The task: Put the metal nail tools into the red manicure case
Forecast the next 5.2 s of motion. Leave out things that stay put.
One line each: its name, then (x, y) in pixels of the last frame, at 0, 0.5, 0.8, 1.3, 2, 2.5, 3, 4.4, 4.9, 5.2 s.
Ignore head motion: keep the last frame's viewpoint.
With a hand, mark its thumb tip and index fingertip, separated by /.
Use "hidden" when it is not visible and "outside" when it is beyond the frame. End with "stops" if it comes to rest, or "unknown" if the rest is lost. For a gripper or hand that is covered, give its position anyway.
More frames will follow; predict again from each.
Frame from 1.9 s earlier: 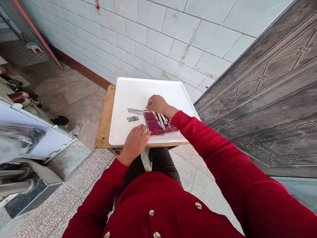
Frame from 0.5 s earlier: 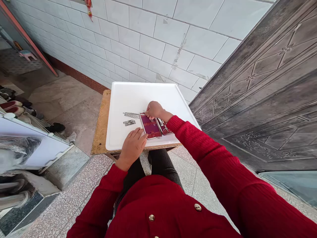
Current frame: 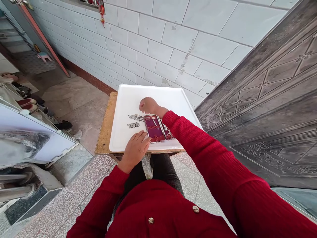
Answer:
thin metal nail pick: (141, 109) (136, 114) stops
left hand: (148, 142)/(151, 138) (148, 142)/(151, 139) (148, 142)/(151, 139) (148, 142)/(151, 138) (148, 142)/(151, 138) (148, 142)/(151, 138) (148, 142)/(151, 138) (146, 141)/(150, 138) (149, 115)/(149, 116) (148, 115)/(148, 116)
right hand: (142, 111)/(141, 112) (140, 116)/(138, 117) (145, 114)/(143, 115) (156, 123)/(156, 123) (155, 123)/(156, 126) (155, 121)/(155, 124) (151, 119)/(151, 123) (160, 105)/(159, 107) (167, 110)/(166, 111) (166, 115)/(166, 114)

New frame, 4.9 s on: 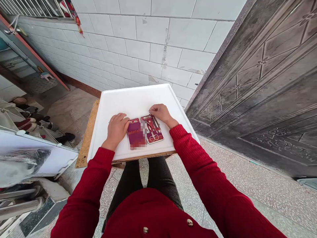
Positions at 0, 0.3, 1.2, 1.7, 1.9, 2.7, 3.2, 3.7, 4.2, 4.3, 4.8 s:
white plastic tray: (140, 120) (140, 120) (140, 120) (141, 119) (138, 122) (127, 127) (121, 126) stops
red manicure case: (145, 132) (145, 132) (145, 132) (145, 132) (145, 132) (137, 138) stops
left hand: (129, 121)/(131, 122) (129, 120)/(131, 122) (119, 117)/(123, 113) (97, 133)/(100, 127) (93, 136)/(98, 130) (131, 119)/(134, 123) (133, 121)/(135, 125) stops
right hand: (151, 112)/(150, 113) (150, 117)/(149, 116) (156, 108)/(155, 111) (174, 107)/(174, 101) (177, 109)/(175, 104) (164, 111)/(160, 107) (142, 123)/(143, 122) (146, 122)/(147, 124) (146, 119)/(150, 119) (148, 117)/(153, 116) (141, 121)/(152, 121)

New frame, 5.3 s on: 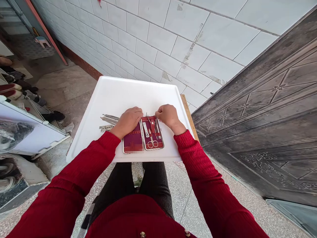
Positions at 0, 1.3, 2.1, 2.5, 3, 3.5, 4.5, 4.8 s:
metal cuticle nipper: (150, 122) (155, 108) stops
small metal nail clipper: (146, 130) (145, 127) (155, 122) (158, 112) stops
slim metal tweezers: (157, 127) (157, 127) (157, 127) (158, 127) (159, 126) (163, 108) hidden hidden
right hand: (158, 114)/(158, 117) (146, 133)/(153, 137) (157, 119)/(161, 123) (161, 112)/(165, 114) (155, 121)/(159, 122) (164, 101)/(166, 106) (157, 126)/(158, 130) (158, 129)/(157, 132)

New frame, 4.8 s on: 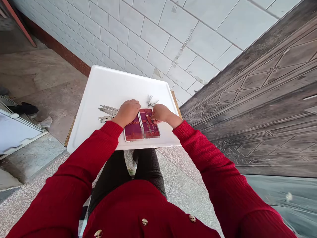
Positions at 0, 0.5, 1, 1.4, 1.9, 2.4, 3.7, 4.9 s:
small metal scissors: hidden hidden hidden hidden (150, 131) (152, 135) (159, 114) (159, 115)
short metal nail tool: (151, 120) (150, 117) (153, 101) (153, 103) (157, 105) (157, 105) (157, 105) hidden
left hand: (139, 108)/(139, 113) (138, 108)/(138, 113) (138, 108)/(138, 113) (139, 108)/(139, 113) (139, 107)/(139, 113) (139, 107)/(139, 112) (142, 128)/(144, 129) (127, 140)/(129, 136)
right hand: (154, 120)/(155, 122) (149, 119)/(152, 119) (154, 102)/(155, 103) (156, 105)/(154, 107) (155, 132)/(155, 134) (158, 136)/(159, 137) (163, 112)/(162, 114) (134, 115)/(134, 117)

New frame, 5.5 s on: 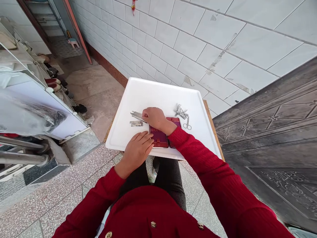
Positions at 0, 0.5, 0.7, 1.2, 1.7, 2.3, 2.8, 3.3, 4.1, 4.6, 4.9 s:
thin metal cuticle pusher: (138, 115) (139, 115) (139, 115) (137, 115) (138, 115) (145, 108) (153, 114) (152, 118) (151, 122) (151, 125) (150, 126)
right hand: (145, 117)/(144, 119) (145, 116)/(144, 119) (145, 116)/(143, 119) (143, 116)/(143, 120) (142, 117)/(142, 118) (150, 113)/(147, 113) (153, 116)/(150, 109) (151, 119)/(150, 113) (154, 118)/(150, 119) (154, 121)/(150, 122) (153, 122)/(150, 123)

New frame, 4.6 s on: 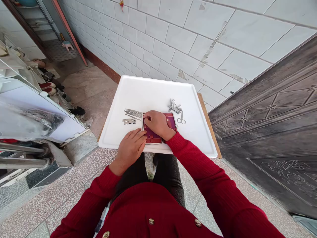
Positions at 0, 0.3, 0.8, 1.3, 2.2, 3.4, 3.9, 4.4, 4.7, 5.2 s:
flat metal nail file: (133, 113) (133, 113) (133, 113) (133, 113) (132, 113) (133, 112) (131, 109) (130, 112) (139, 113) (148, 115)
right hand: (147, 118)/(143, 119) (147, 119)/(144, 120) (140, 115)/(139, 119) (138, 112)/(138, 116) (139, 111)/(138, 115) (136, 111)/(135, 111) (135, 113)/(135, 115) (129, 120)/(125, 115) (139, 118)/(135, 111) (146, 117)/(145, 109)

